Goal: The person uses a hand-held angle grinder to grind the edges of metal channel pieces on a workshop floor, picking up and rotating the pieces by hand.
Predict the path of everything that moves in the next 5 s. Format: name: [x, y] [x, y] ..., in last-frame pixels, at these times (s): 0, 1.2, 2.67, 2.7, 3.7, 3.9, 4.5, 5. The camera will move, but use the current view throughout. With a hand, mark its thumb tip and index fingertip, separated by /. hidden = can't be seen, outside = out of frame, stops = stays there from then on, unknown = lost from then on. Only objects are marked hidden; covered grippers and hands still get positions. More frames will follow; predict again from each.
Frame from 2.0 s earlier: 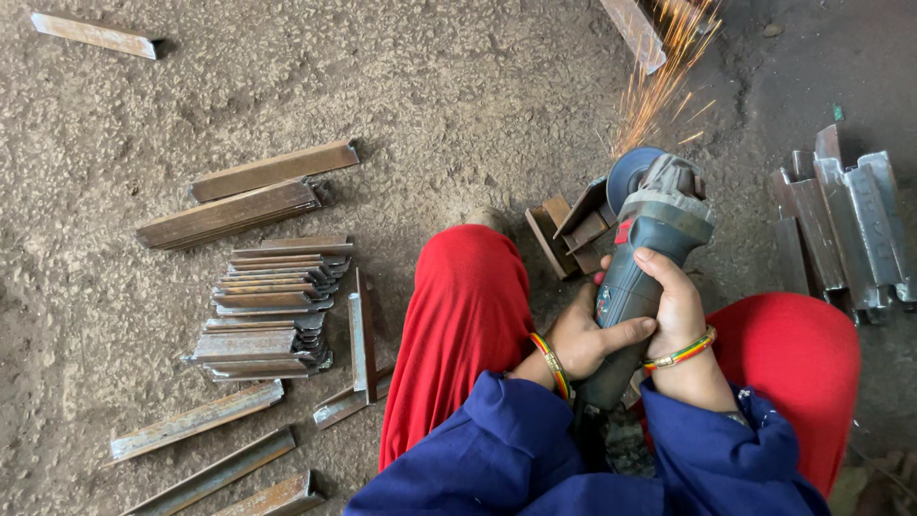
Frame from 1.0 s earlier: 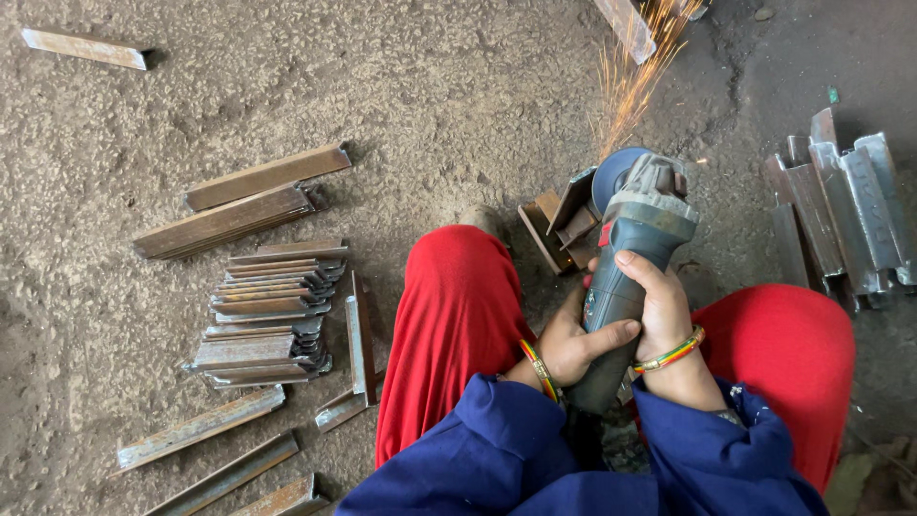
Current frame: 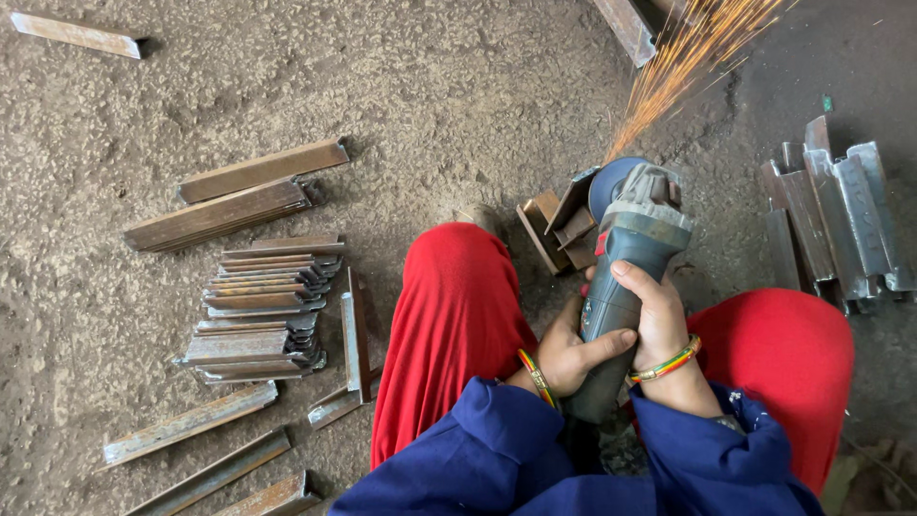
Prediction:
hand-held angle grinder: [626, 272] [585, 278] [643, 276] [644, 277] [642, 265] [643, 262] [634, 264] [641, 258]
left hand: [629, 336]/[608, 294] [587, 332]/[616, 329] [650, 321]/[654, 297] [650, 322]/[654, 298] [656, 304]/[630, 282] [659, 305]/[626, 280] [645, 302]/[629, 280] [647, 309]/[624, 280]
right hand: [625, 267]/[612, 247] [559, 292]/[601, 263] [632, 264]/[624, 250] [633, 265]/[625, 252] [643, 247]/[621, 243] [650, 244]/[626, 237] [637, 249]/[616, 247] [643, 249]/[623, 237]

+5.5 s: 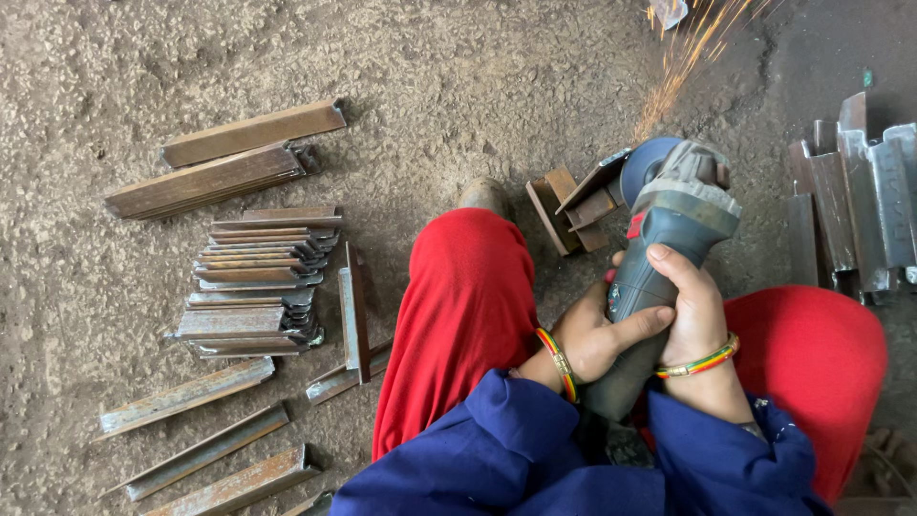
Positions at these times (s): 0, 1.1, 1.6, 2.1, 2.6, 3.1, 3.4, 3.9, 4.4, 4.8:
hand-held angle grinder: [663, 264] [663, 264] [653, 264] [656, 242] [850, 231] [862, 251] [869, 264] [882, 285] outside [869, 262]
grey steel channel piece: [592, 182] [592, 182] [592, 182] [592, 182] [608, 205] [613, 194] [619, 194] [524, 78] [586, 92] [656, 137]
left hand: [665, 317]/[639, 282] [663, 310]/[664, 293] [660, 303]/[651, 291] [660, 299]/[634, 276] [606, 212]/[549, 163] [598, 197]/[586, 191] [605, 201]/[590, 195] [467, 19]/[481, 43] [447, 79]/[478, 36] [518, 81]/[554, 54]
right hand: [663, 250]/[641, 242] [652, 250]/[650, 235] [646, 243]/[633, 248] [648, 229]/[634, 224] [873, 183]/[823, 161] [887, 178]/[829, 164] [915, 177]/[848, 167] outside/[867, 222] outside/[884, 213] outside/[871, 197]

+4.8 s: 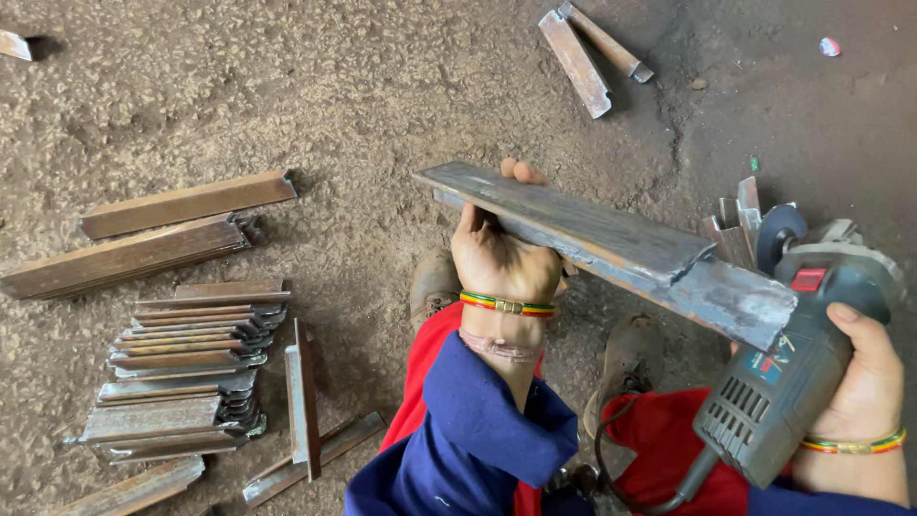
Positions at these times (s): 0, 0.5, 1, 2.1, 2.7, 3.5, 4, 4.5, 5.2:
hand-held angle grinder: [795, 351] [777, 351] [788, 362] [796, 351] [788, 350] [825, 381] [809, 391] [837, 385] [849, 385]
grey steel channel piece: [602, 247] [618, 254] [659, 266] [558, 217] [533, 213] [540, 361] [539, 276] [570, 204] [553, 189]
left hand: [471, 185]/[503, 165] [506, 186]/[524, 172] [557, 194]/[574, 185] [490, 180]/[499, 166] [495, 174]/[511, 162] [542, 354]/[541, 331] [518, 297]/[556, 263] [582, 256]/[588, 231] [585, 257]/[591, 233]
right hand: [844, 307]/[786, 289] [824, 306]/[760, 290] [838, 320]/[772, 303] [846, 313]/[782, 309] [844, 310]/[781, 307] [889, 349]/[814, 339] [844, 350]/[802, 340] [909, 360]/[841, 339] outside/[852, 329]

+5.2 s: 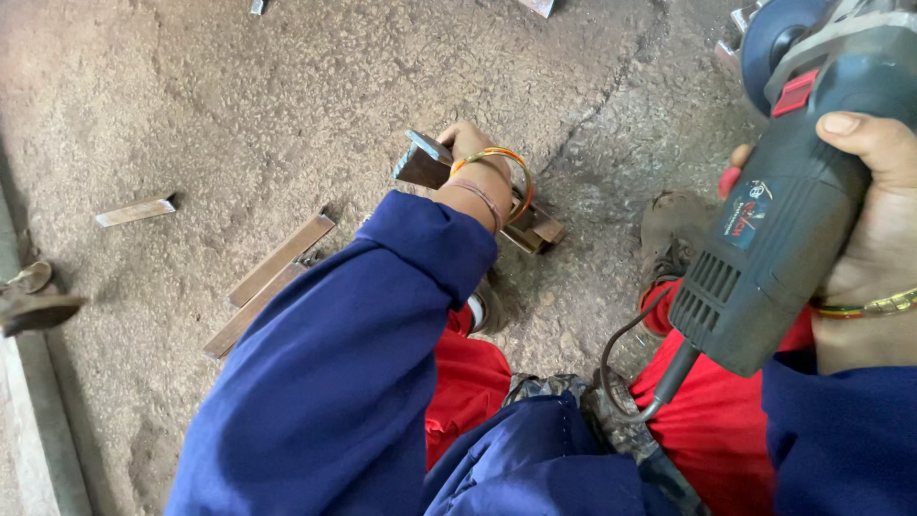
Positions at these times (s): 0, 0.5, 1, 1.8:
hand-held angle grinder: [788, 193] [774, 198] [764, 197] [767, 204]
grey steel channel piece: [430, 163] [461, 157] [441, 164] [459, 160]
left hand: [512, 200]/[512, 175] [508, 207]/[505, 183] [511, 203]/[508, 180] [504, 208]/[498, 188]
right hand: [839, 123]/[773, 129] [820, 128]/[762, 122] [807, 128]/[754, 125] [804, 134]/[750, 134]

